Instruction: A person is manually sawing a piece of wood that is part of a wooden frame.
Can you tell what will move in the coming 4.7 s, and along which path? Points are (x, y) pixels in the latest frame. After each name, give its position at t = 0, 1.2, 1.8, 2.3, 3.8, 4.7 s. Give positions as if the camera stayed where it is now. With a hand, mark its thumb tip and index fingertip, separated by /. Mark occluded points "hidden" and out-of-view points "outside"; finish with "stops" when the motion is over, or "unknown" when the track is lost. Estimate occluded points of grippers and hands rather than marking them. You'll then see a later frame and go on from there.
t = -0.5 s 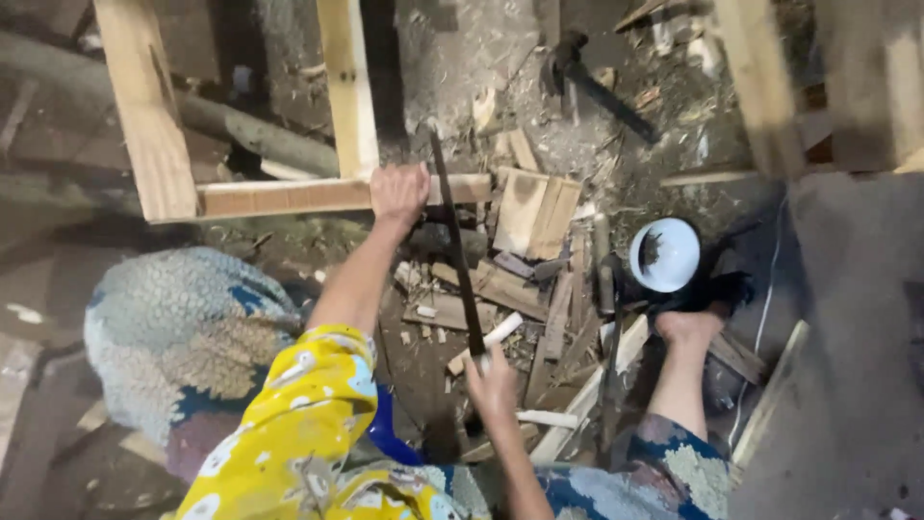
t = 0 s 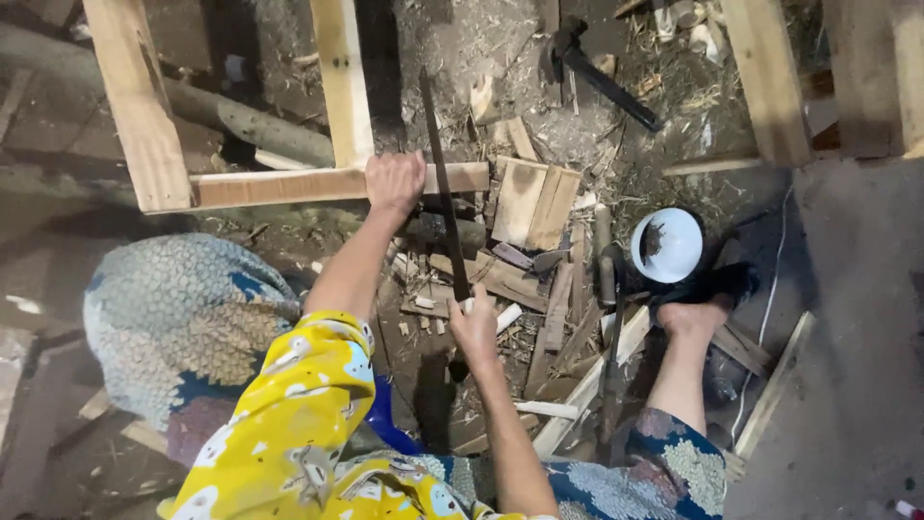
hand saw with a long dark blade: (445, 195) (446, 199) (456, 253) (466, 279) (445, 218) (457, 253)
right hand: (448, 314)/(462, 303) (459, 310)/(468, 307) (471, 368)/(483, 353) (472, 383)/(488, 366) (457, 331)/(468, 293) (472, 367)/(481, 324)

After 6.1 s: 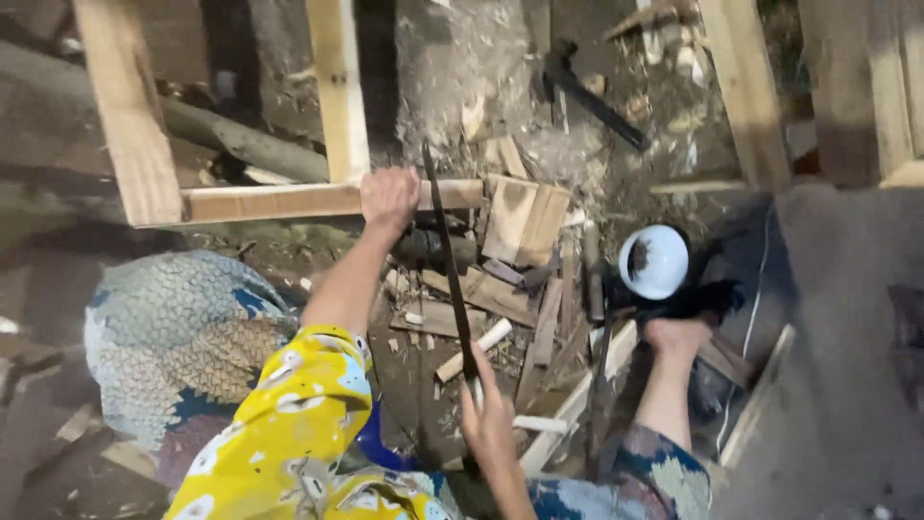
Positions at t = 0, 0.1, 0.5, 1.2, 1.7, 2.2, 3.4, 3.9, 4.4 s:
hand saw with a long dark blade: (450, 267) (457, 306) (463, 290) (460, 304) (460, 289) (443, 225) (443, 234) (434, 180) (437, 194)
left hand: (412, 172)/(402, 196) (411, 169)/(398, 194) (410, 168)/(399, 192) (412, 164)/(400, 192) (409, 158)/(398, 183) (411, 161)/(402, 176) (413, 165)/(403, 184) (414, 164)/(404, 179) (414, 169)/(406, 188)
right hand: (468, 398)/(476, 349) (478, 413)/(486, 365) (476, 404)/(486, 357) (472, 413)/(485, 366) (473, 398)/(483, 355) (456, 344)/(464, 302) (457, 346)/(466, 308) (451, 308)/(458, 267) (449, 310)/(461, 268)

